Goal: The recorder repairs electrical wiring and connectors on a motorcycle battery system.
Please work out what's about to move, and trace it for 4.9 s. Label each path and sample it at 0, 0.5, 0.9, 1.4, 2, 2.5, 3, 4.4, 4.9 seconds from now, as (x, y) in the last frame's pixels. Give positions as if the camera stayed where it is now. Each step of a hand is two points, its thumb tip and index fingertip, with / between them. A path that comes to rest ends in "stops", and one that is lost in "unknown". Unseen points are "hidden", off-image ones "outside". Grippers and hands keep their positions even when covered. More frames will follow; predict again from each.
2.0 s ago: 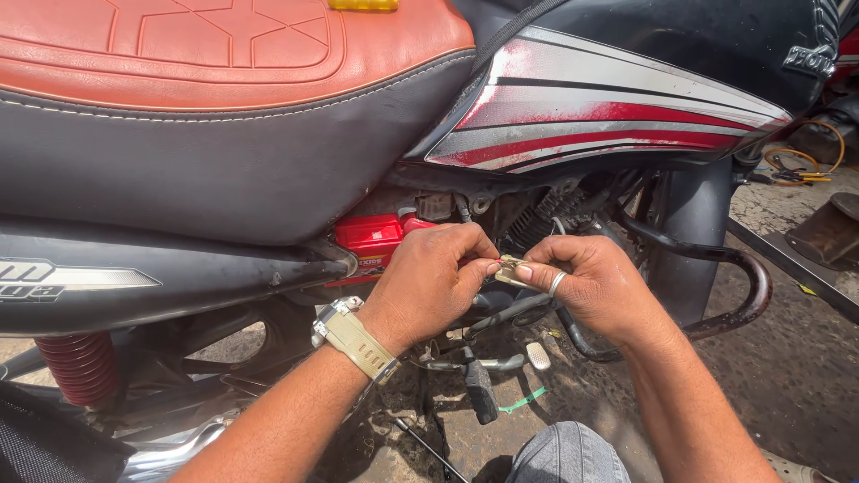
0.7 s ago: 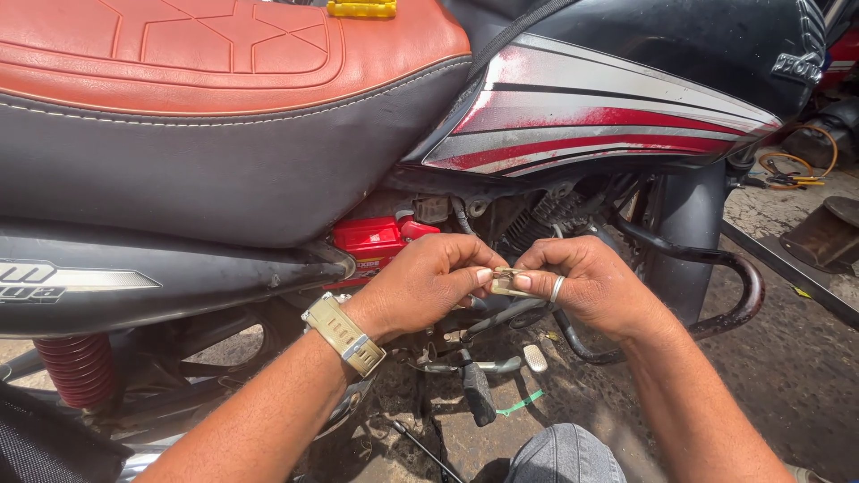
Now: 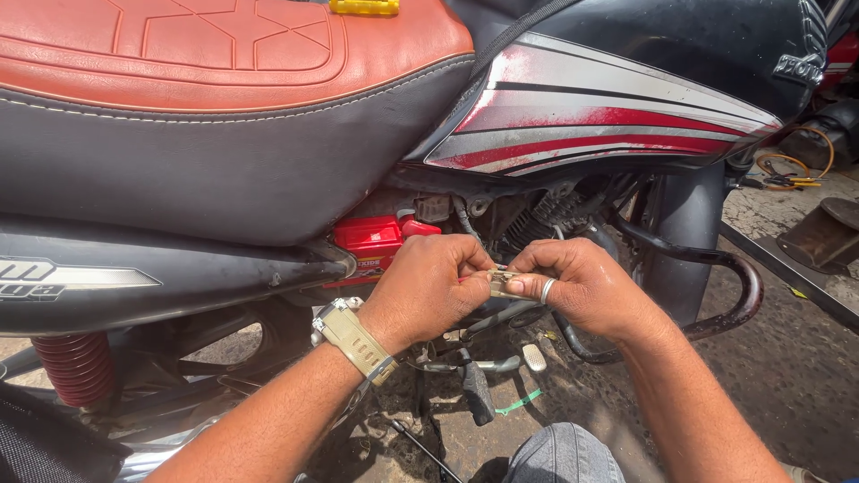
cream fuse holder with red wires: (503, 283) (501, 285) (507, 278) (509, 276) (495, 271) (493, 268) (505, 266) (495, 274) (486, 264)
left hand: (486, 283)/(483, 277) (488, 287)/(479, 282) (498, 273)/(487, 274) (493, 268)/(486, 273) (490, 266)/(490, 266) (497, 276)/(487, 267) (491, 274)/(484, 264) (490, 276)/(483, 268) (500, 267)/(495, 254)
right hand: (510, 288)/(508, 288) (505, 290)/(507, 290) (514, 283)/(502, 277) (570, 267)/(560, 236) (511, 274)/(510, 263) (513, 274)/(517, 259) (536, 266)/(524, 249) (513, 277)/(512, 265) (523, 267)/(512, 257)

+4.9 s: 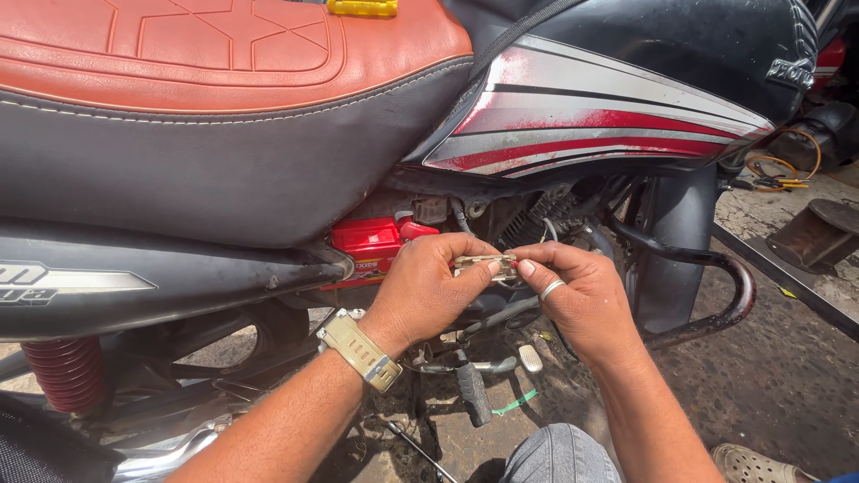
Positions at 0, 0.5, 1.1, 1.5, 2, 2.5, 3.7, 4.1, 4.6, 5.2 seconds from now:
cream fuse holder with red wires: (486, 266) (480, 278) (481, 279) (482, 272) (480, 275) (492, 255) (477, 320) stops
long grey wire with metal terminal: hidden hidden hidden hidden hidden (506, 283) hidden (485, 297) (471, 348) (445, 321)
left hand: (500, 268)/(495, 256) (487, 276)/(486, 275) (491, 296)/(484, 269) (486, 282)/(483, 260) (485, 279)/(475, 268) (489, 264)/(476, 234) (502, 338)/(497, 312) (485, 376)/(474, 352) (450, 381)/(445, 377) (415, 325)/(412, 315)
right hand: (522, 268)/(511, 259) (510, 279)/(501, 263) (512, 275)/(510, 268) (498, 299)/(501, 255) (492, 290)/(499, 266) (514, 274)/(539, 220) (499, 344)/(500, 325) (489, 352)/(480, 338) (545, 330)/(547, 298) (565, 399)/(559, 399)

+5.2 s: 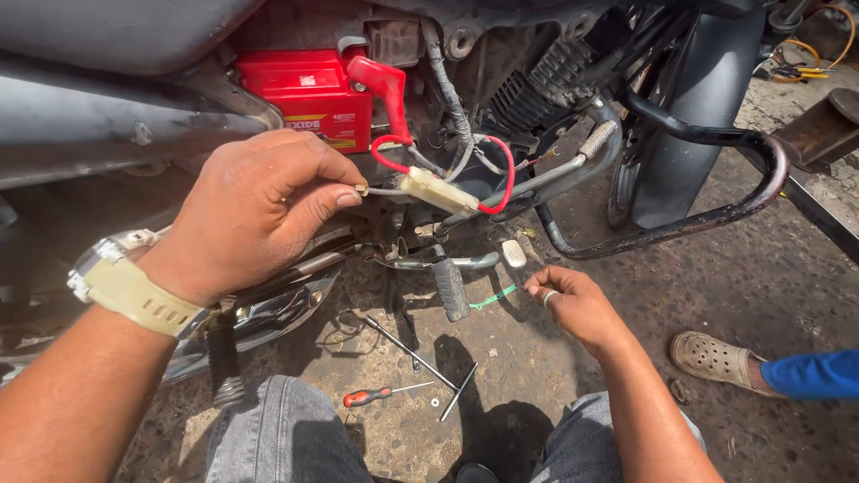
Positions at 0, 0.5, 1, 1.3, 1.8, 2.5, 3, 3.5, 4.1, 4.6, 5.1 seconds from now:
yellow fuse holder: outside outside outside outside (390, 108) (482, 329) (470, 327) (511, 291) (475, 273) (466, 289) (465, 277)
long grey wire with metal terminal: (391, 192) (358, 189) (374, 171) (377, 187) (426, 235) (463, 244) (452, 242) (453, 235) (449, 237) (433, 238) (449, 234)
left hand: (350, 196)/(346, 184) (331, 217)/(324, 204) (347, 191)/(341, 177) (347, 200)/(326, 187) (383, 294)/(392, 273) (463, 324)/(470, 297) (452, 310)/(447, 302) (433, 297)/(441, 284) (424, 279)/(429, 269) (421, 287)/(423, 271) (407, 297)/(434, 257)
right hand: (535, 293)/(530, 293) (611, 291)/(609, 288) unknown

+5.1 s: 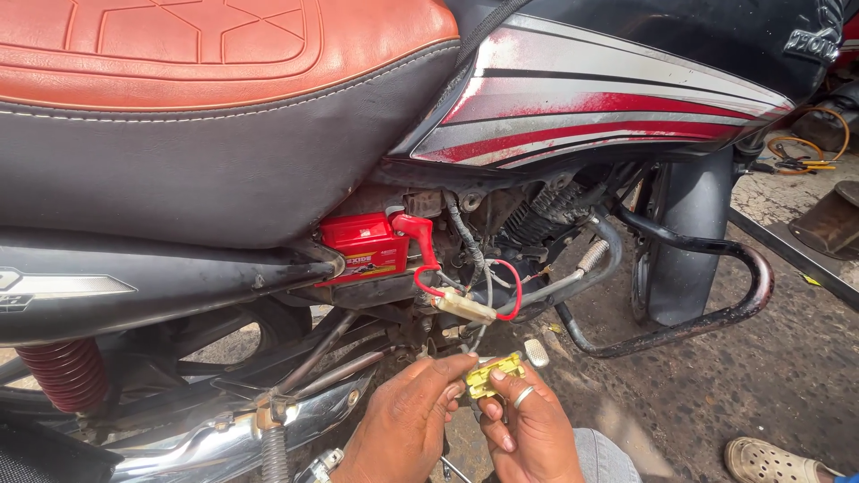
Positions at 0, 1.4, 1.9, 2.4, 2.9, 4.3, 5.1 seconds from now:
yellow fuse holder: (495, 374) (490, 362) (496, 360) (497, 362) (499, 364) (456, 363) (456, 336)
long grey wire with metal terminal: (479, 337) (472, 331) (486, 331) (493, 330) (493, 330) (460, 332) (467, 321)
short grey wire with metal terminal: (501, 280) (501, 280) (501, 280) (501, 280) (501, 280) (501, 302) (487, 293)
left hand: (445, 393)/(467, 357) (464, 386)/(452, 353) (456, 375)/(468, 360) (475, 367)/(476, 355) (485, 369)/(486, 364) (446, 362)/(451, 355) (443, 331)/(455, 322)
right hand: (497, 375)/(488, 365) (485, 365)/(474, 356) (495, 359)/(484, 353) (491, 363)/(487, 348) (500, 362)/(495, 349) (533, 317)/(519, 306) (498, 355)/(494, 342)

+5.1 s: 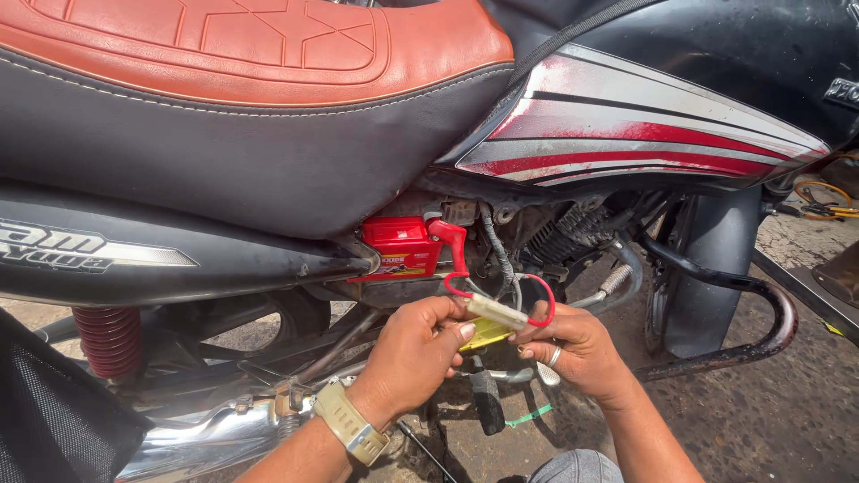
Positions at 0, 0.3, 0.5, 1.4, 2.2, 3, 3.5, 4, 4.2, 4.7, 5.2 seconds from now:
yellow fuse holder: (485, 333) (468, 352) (476, 352) (479, 340) (477, 336) (479, 347) (482, 344) (487, 344) (484, 340) stops
short grey wire with metal terminal: (517, 295) (505, 329) hidden hidden (515, 328) (504, 327) (507, 328) hidden hidden hidden hidden
left hand: (472, 327)/(483, 321) (454, 349)/(462, 343) (465, 348)/(474, 343) (481, 338)/(476, 332) (477, 333)/(473, 331) (478, 343)/(474, 344) (478, 342)/(475, 343) (488, 336)/(486, 336) (488, 334)/(487, 332) (475, 348)/(496, 326) (479, 358)/(488, 326)
right hand: (521, 357)/(517, 345) (518, 334)/(515, 319) (500, 344)/(493, 330) (499, 341)/(495, 324) (550, 341)/(532, 330) (517, 347)/(517, 330) (521, 355)/(518, 339) (506, 340)/(508, 326) (504, 339)/(505, 327) (504, 350)/(497, 337) (493, 354)/(488, 341)

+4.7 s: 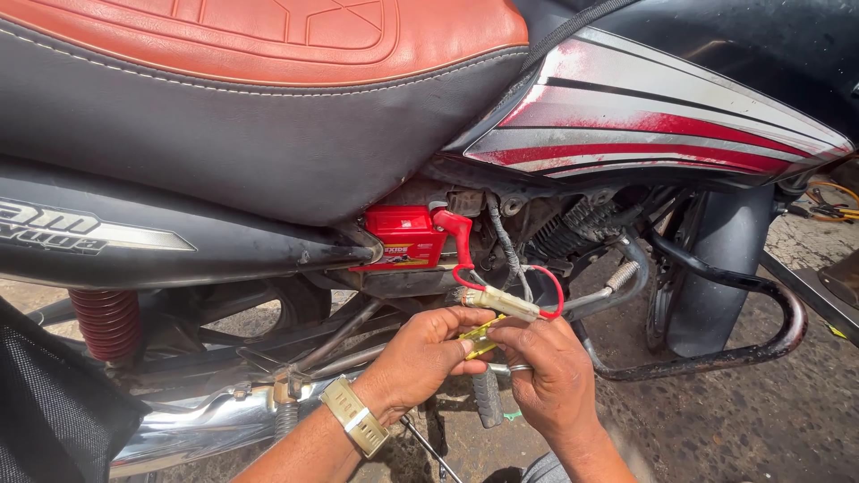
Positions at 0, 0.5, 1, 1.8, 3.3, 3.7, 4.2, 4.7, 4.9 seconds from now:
yellow fuse holder: (481, 338) (479, 334) (475, 337) (483, 332) (480, 335) (485, 333) (521, 351) (504, 347) (503, 340)
left hand: (474, 342)/(496, 321) (478, 353)/(488, 321) (474, 345)/(482, 327) (476, 339)/(469, 324) (479, 347)/(462, 334) (484, 346)/(474, 323) (518, 378)/(510, 353) (488, 326)/(475, 288) (479, 332)/(469, 291)
right hand: (504, 346)/(497, 332) (493, 350)/(488, 336) (487, 346)/(500, 325) (493, 339)/(488, 320) (490, 345)/(486, 322) (494, 344)/(494, 318) (540, 334)/(547, 305) (566, 340)/(560, 320) (524, 366)/(505, 342)

